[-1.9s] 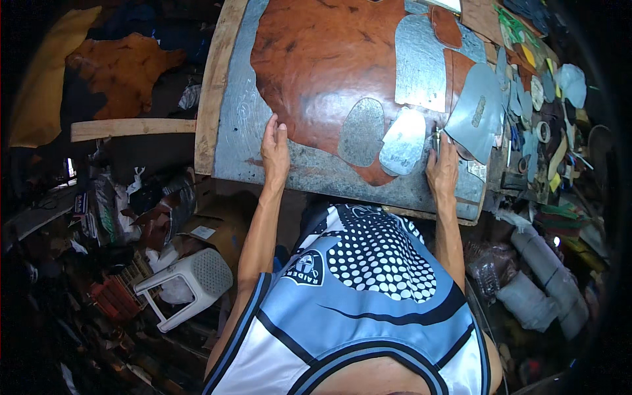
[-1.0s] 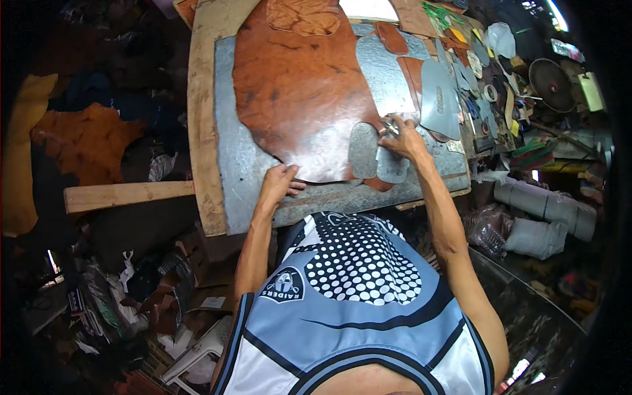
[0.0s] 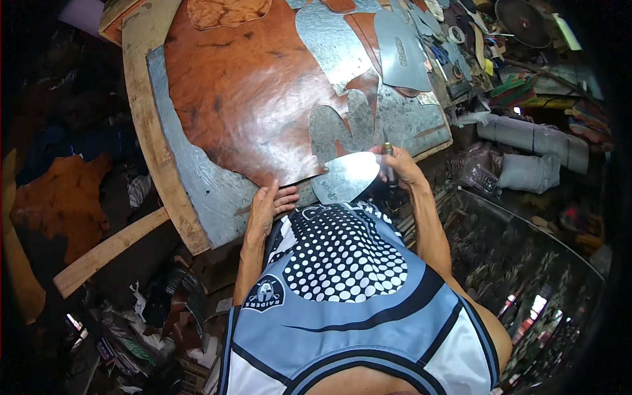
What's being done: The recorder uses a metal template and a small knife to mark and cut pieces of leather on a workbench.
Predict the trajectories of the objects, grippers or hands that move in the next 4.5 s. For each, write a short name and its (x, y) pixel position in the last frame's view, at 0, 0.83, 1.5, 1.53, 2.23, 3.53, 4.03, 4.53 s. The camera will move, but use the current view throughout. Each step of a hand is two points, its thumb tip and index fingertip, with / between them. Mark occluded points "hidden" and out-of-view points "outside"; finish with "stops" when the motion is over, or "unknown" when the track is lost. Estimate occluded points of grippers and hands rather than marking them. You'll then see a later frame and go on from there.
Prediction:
large brown leather hide: (247, 89) (218, 121) (216, 121) (216, 121) (216, 121) (203, 133) (216, 110) (215, 100)
small oval metal template: (347, 177) (396, 136) stops
small metal-handled knife: (389, 163) (417, 94) (276, 142) (276, 142) (278, 142) (264, 198) (339, 142) (365, 186)
small brown leather offcut: hidden (331, 131) (331, 131) (331, 131) (331, 131) (331, 131) (328, 163) hidden
left hand: (276, 181)/(286, 189) (198, 202)/(190, 209) (278, 156)/(253, 144) (278, 156)/(253, 144) unknown
right hand: (378, 155)/(374, 152) (409, 98)/(408, 87) (292, 139)/(274, 136) (292, 139)/(275, 135) (288, 140)/(277, 137) (284, 200)/(266, 190) (340, 149)/(340, 126) (358, 189)/(362, 175)

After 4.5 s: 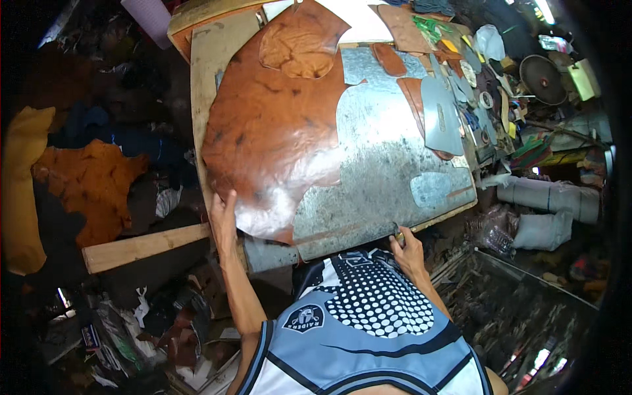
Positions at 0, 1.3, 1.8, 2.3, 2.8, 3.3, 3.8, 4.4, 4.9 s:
large brown leather hide: (275, 133) (269, 164) (271, 155) (242, 206) (227, 184) (105, 126) (270, 129) (286, 136) (286, 131)
small metal-handled knife: (399, 236) (321, 35) outside (457, 79) (506, 97) outside (363, 206) (390, 179) (384, 200)
left hand: (229, 194)/(220, 186) (253, 273)/(237, 266) (248, 261)/(238, 251) (194, 320)/(186, 320) (113, 342)/(115, 337) (95, 235)/(100, 221) (261, 203)/(274, 196) (267, 204)/(263, 197) (271, 201)/(269, 195)
right hand: (393, 238)/(398, 226) (329, 40)/(333, 37) outside (455, 78)/(450, 68) (498, 89)/(497, 81) outside (338, 170)/(331, 183) (372, 160)/(367, 156) (373, 204)/(374, 201)

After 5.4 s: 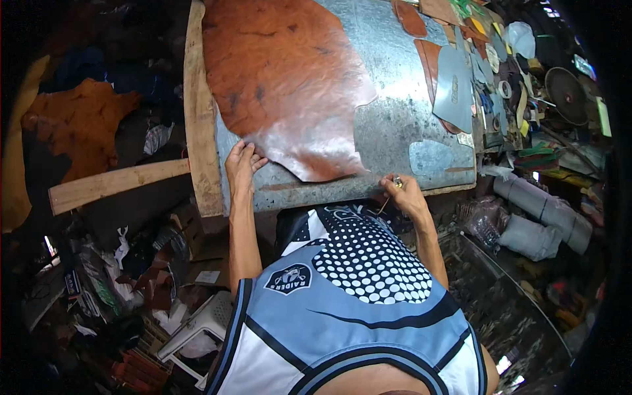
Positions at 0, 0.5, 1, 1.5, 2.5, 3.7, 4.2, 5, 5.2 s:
small oval metal template: (432, 158) (432, 158) (432, 158) (426, 155) (454, 192) hidden hidden hidden hidden
small metal-handled knife: (397, 183) (383, 177) (424, 236) (435, 230) (457, 216) hidden (512, 94) (444, 157) (446, 170)
worn white paper pattern: hidden hidden hidden hidden (503, 62) (482, 57) (510, 65) (429, 103) (424, 137)
left hand: (252, 144)/(248, 138) (352, 134)/(341, 109) (370, 192)/(371, 166) (292, 174)/(276, 151) (420, 201)/(430, 184) (418, 194)/(424, 175) (445, 181)/(447, 165) (365, 194)/(366, 169) (298, 150)/(279, 134)
right hand: (385, 181)/(385, 188) (374, 180)/(378, 182) (419, 233)/(419, 234) (425, 167)/(439, 144) (454, 207)/(454, 206) (478, 68)/(482, 71) (512, 79)/(511, 77) (444, 129)/(449, 111) (439, 152)/(440, 141)

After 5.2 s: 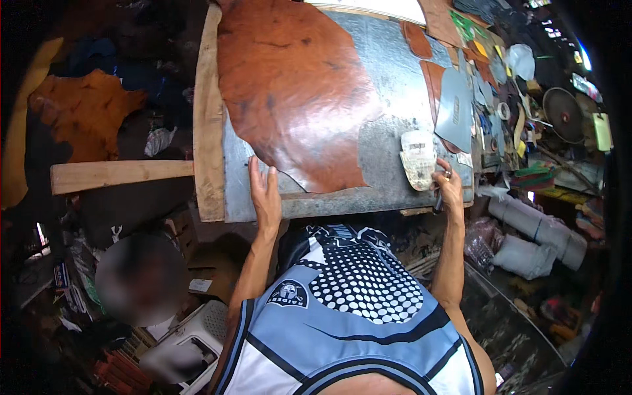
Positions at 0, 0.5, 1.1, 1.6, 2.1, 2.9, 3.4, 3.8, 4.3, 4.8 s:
large brown leather hide: (294, 89) (289, 82) (251, 118) (234, 124) (248, 123) (243, 102) (243, 99) (242, 105) (253, 115) (290, 108)
small metal-handled knife: (440, 193) (397, 143) (330, 85) (312, 55) (332, 48) (326, 45) (312, 23) (312, 27) (336, 45) (374, 35)
worn white paper pattern: (419, 159) (416, 159) (413, 164) (410, 168) stops
left hand: (282, 173)/(262, 155) (273, 147)/(273, 152) (211, 205)/(205, 196) (203, 214)/(191, 202) (186, 180)/(181, 167) (182, 158)/(173, 147) (184, 161)/(175, 152) (190, 169)/(180, 153) (197, 172)/(190, 158) (225, 141)/(224, 134)
right hand: (434, 173)/(435, 161) (425, 157)/(427, 151) (322, 53)/(318, 58) (294, 50)/(296, 55) (315, 39)/(319, 41) (307, 25)/(308, 30) (305, 28)/(320, 28) (309, 35)/(317, 33) (325, 40)/(328, 40) (362, 36)/(369, 37)

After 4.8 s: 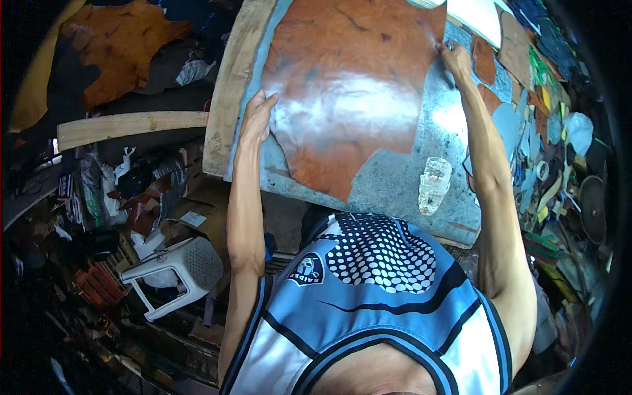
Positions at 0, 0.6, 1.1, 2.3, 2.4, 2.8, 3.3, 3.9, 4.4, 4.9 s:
large brown leather hide: (348, 84) (361, 74) (348, 81) (348, 81) (348, 81) (348, 81) (348, 81) (348, 81) (348, 81) (344, 75)
small metal-handled knife: (449, 49) hidden hidden hidden hidden (496, 207) (465, 171) (415, 125) (417, 121) (423, 128)
large arch-shaped metal template: (507, 128) (507, 128) (494, 143) (496, 139) (496, 140) (495, 135) (350, 179) (389, 76) (393, 78) (394, 78)
left hand: (279, 93)/(279, 87) (307, 152)/(289, 124) (299, 150)/(292, 128) (384, 76)/(380, 53) (380, 74)/(376, 51) (349, 168)/(348, 138) (313, 168)/(314, 159) (372, 53)/(368, 39) (333, 55)/(321, 41) (272, 86)/(264, 75)
right hand: (438, 46)/(443, 49) (480, 166)/(493, 171) (481, 158)/(497, 167) (491, 170)/(505, 175) (494, 172)/(506, 177) (506, 177)/(507, 174) (405, 185)/(390, 176) (411, 125)/(414, 113) (412, 121)/(420, 110) (422, 125)/(431, 120)

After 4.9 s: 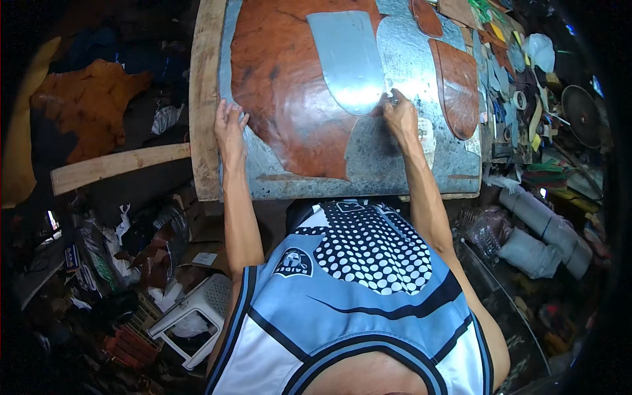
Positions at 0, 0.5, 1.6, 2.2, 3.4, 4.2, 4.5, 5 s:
large brown leather hide: (301, 74) (305, 82) (328, 76) stops
small metal-handled knife: (392, 101) (407, 124) hidden (389, 116) (392, 135) (359, 91) hidden hidden
large arch-shaped metal template: (349, 61) (349, 61) (350, 88) (341, 70) (352, 69) (330, 43) (279, 73) (280, 82)
left hand: (238, 104)/(227, 97) (247, 106)/(246, 102) (324, 83)/(316, 45) (315, 55)/(306, 24) (345, 128)/(345, 99) (298, 85)/(306, 72) (263, 93)/(253, 79) (262, 103)/(255, 87)
right hand: (390, 98)/(398, 90) (393, 103)/(397, 112) (374, 148)/(389, 118) (387, 120)/(393, 103) (387, 135)/(393, 124) (349, 91)/(347, 78) (397, 103)/(402, 96) (468, 91)/(475, 90)

